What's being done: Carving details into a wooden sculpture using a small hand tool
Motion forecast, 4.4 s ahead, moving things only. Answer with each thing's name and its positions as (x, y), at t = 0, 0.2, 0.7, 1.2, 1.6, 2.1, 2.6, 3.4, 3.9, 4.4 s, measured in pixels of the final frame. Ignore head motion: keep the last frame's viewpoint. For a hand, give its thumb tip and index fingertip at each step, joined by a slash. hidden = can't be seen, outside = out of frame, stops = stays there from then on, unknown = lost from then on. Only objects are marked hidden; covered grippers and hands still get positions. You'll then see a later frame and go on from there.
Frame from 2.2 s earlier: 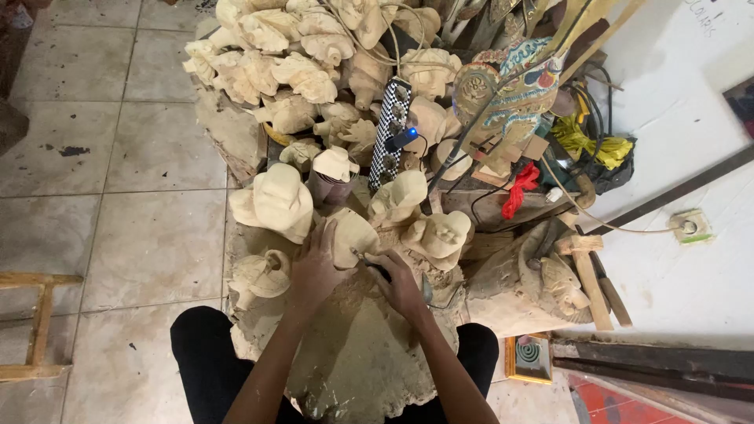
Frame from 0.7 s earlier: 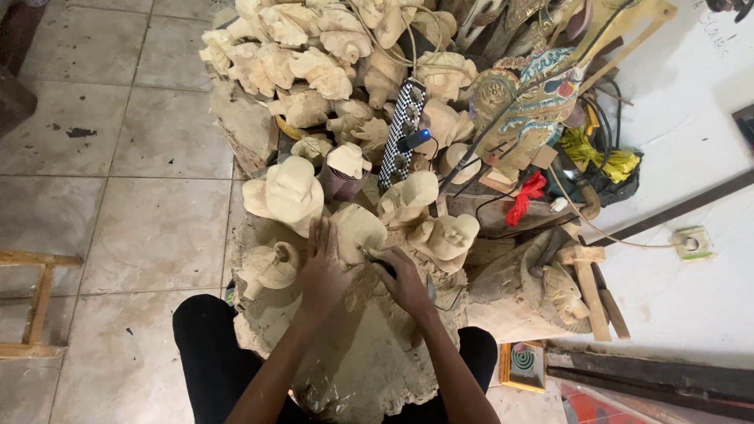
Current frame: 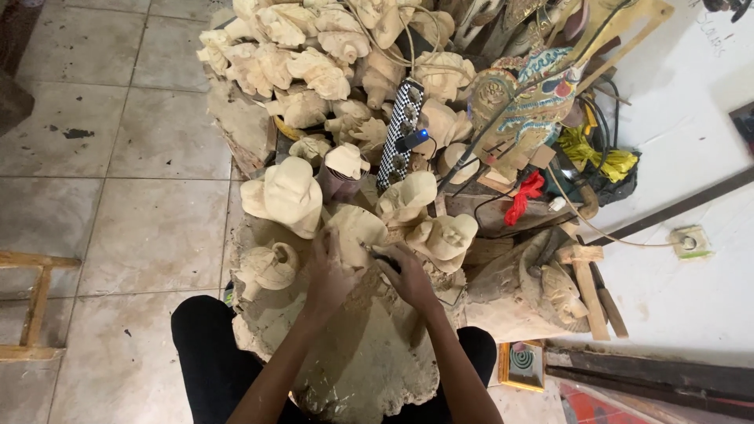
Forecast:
small dark carving tool: (386, 260) (385, 260) (390, 256) (392, 252) (392, 256) (395, 249) (388, 258) (387, 262) (396, 250) (400, 243)
left hand: (364, 272)/(335, 226) (364, 274)/(332, 225) (365, 268)/(339, 229) (370, 262)/(329, 212) (375, 262)/(336, 210) (360, 265)/(352, 207) (358, 265)/(350, 209) (357, 273)/(359, 211) (360, 277)/(353, 206) (359, 276)/(351, 215)
right hand: (374, 258)/(376, 257) (371, 261)/(374, 257) (380, 254)/(380, 251) (380, 252)/(381, 249) (377, 258)/(381, 254) (386, 242)/(385, 236) (379, 252)/(376, 246) (376, 255)/(376, 249) (386, 246)/(386, 238) (390, 238)/(389, 232)

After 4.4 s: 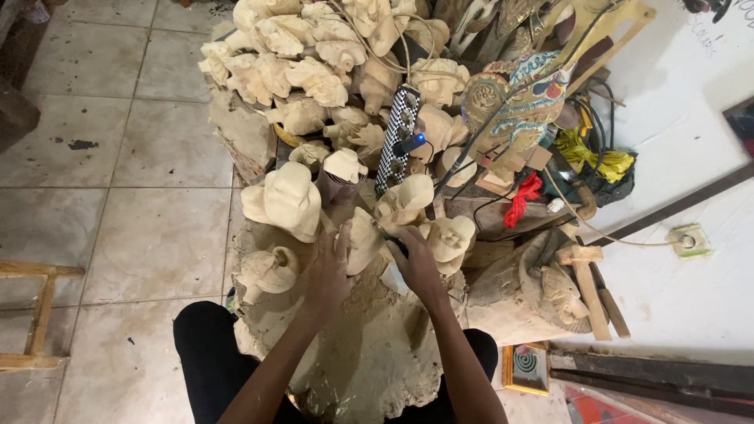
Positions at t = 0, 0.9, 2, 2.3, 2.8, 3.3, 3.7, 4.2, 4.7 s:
small dark carving tool: (396, 244) (395, 247) (390, 257) (387, 261) (385, 257) (390, 260) stops
right hand: (386, 239)/(386, 233) (386, 241)/(384, 235) (378, 254)/(376, 250) (372, 259)/(372, 254) (371, 258)/(372, 253) (375, 258)/(375, 252) (387, 249)/(387, 242) (387, 248)/(385, 237) (379, 255)/(379, 247)

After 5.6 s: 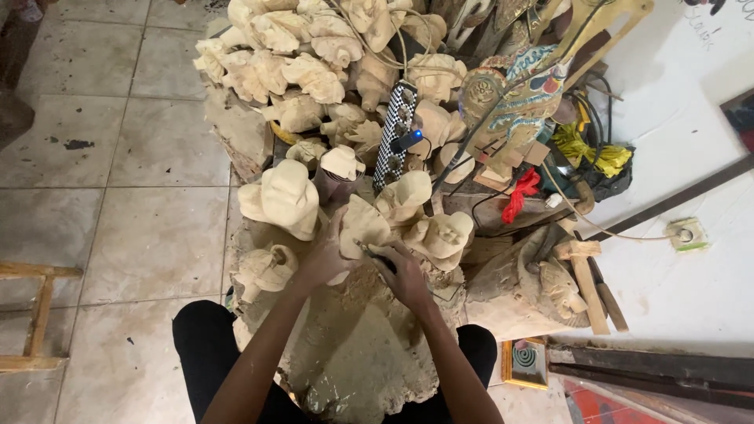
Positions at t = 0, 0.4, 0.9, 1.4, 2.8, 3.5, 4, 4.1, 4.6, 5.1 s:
small dark carving tool: (383, 260) (381, 260) (374, 259) (373, 254) (398, 240) (395, 232) (404, 231) (411, 229) (407, 240) (399, 241)
left hand: (365, 264)/(349, 203) (362, 263)/(349, 200) (362, 271)/(347, 208) (358, 264)/(342, 202) (364, 268)/(349, 206) (365, 275)/(357, 213) (376, 261)/(350, 214) (379, 254)/(351, 216) (358, 264)/(365, 214) (378, 256)/(369, 211)
right hand: (372, 258)/(371, 250) (368, 257)/(369, 252) (362, 259)/(361, 252) (361, 253)/(361, 250) (386, 236)/(387, 228) (385, 230)/(385, 225) (391, 230)/(391, 223) (399, 224)/(401, 216) (398, 236)/(394, 225) (392, 237)/(391, 228)

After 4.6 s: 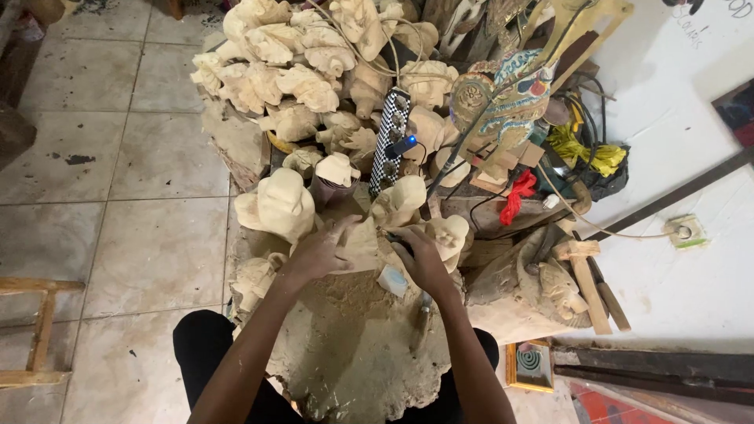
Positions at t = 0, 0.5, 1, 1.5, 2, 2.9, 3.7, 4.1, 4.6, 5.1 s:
left hand: (353, 269)/(360, 219) (373, 261)/(363, 216) (371, 262)/(366, 215) (370, 265)/(365, 216) (371, 262)/(365, 217) (368, 260)/(364, 215) (369, 259)/(364, 214) (374, 259)/(369, 213) (378, 262)/(378, 214) (372, 259)/(374, 211)

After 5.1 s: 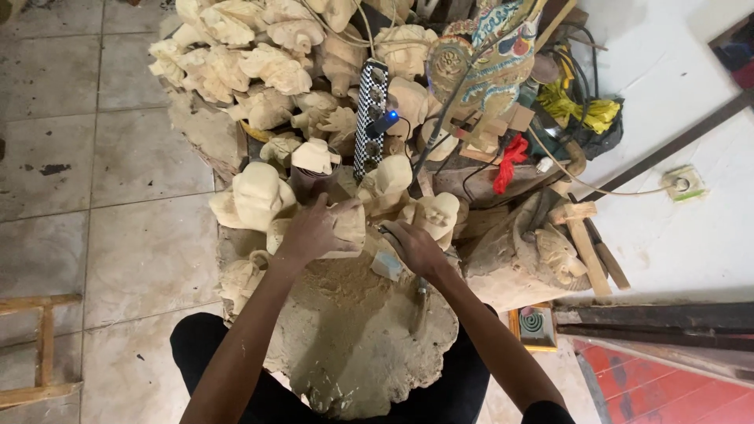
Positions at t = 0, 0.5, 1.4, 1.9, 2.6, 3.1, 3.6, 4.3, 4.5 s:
small dark carving tool: (391, 238) (388, 240) (387, 242) (384, 228) (384, 245) (377, 243) stops
left hand: (359, 250)/(358, 199) (360, 251)/(356, 200) (357, 254)/(356, 200) (359, 251)/(354, 200) (359, 251)/(354, 200) (359, 251)/(353, 199) (357, 250)/(348, 200) (357, 253)/(343, 207) (361, 251)/(343, 207)
right hand: (385, 235)/(381, 225) (381, 235)/(377, 223) (381, 239)/(376, 226) (377, 224)/(372, 213) (380, 244)/(377, 238) (372, 242)/(371, 236) (370, 242)/(369, 234) (376, 241)/(380, 239) (375, 243)/(378, 242)

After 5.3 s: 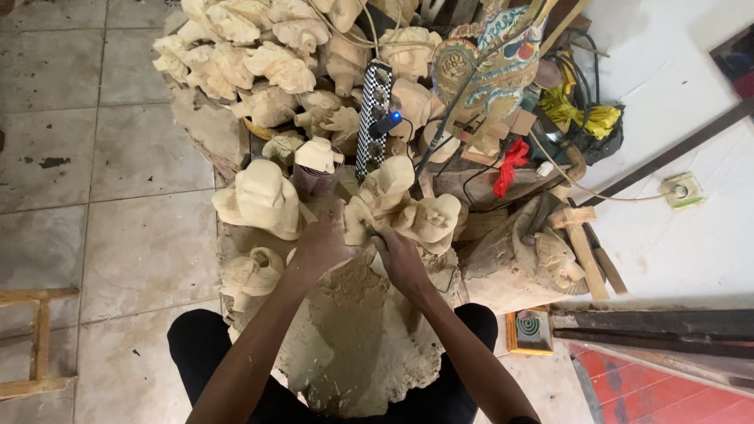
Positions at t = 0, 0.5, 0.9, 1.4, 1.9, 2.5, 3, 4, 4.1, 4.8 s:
right hand: (371, 239)/(374, 236) (373, 241)/(375, 238) (371, 244)/(372, 242) (369, 248)/(368, 247) (368, 249)/(367, 248) (365, 254)/(367, 253) (374, 243)/(375, 243) stops

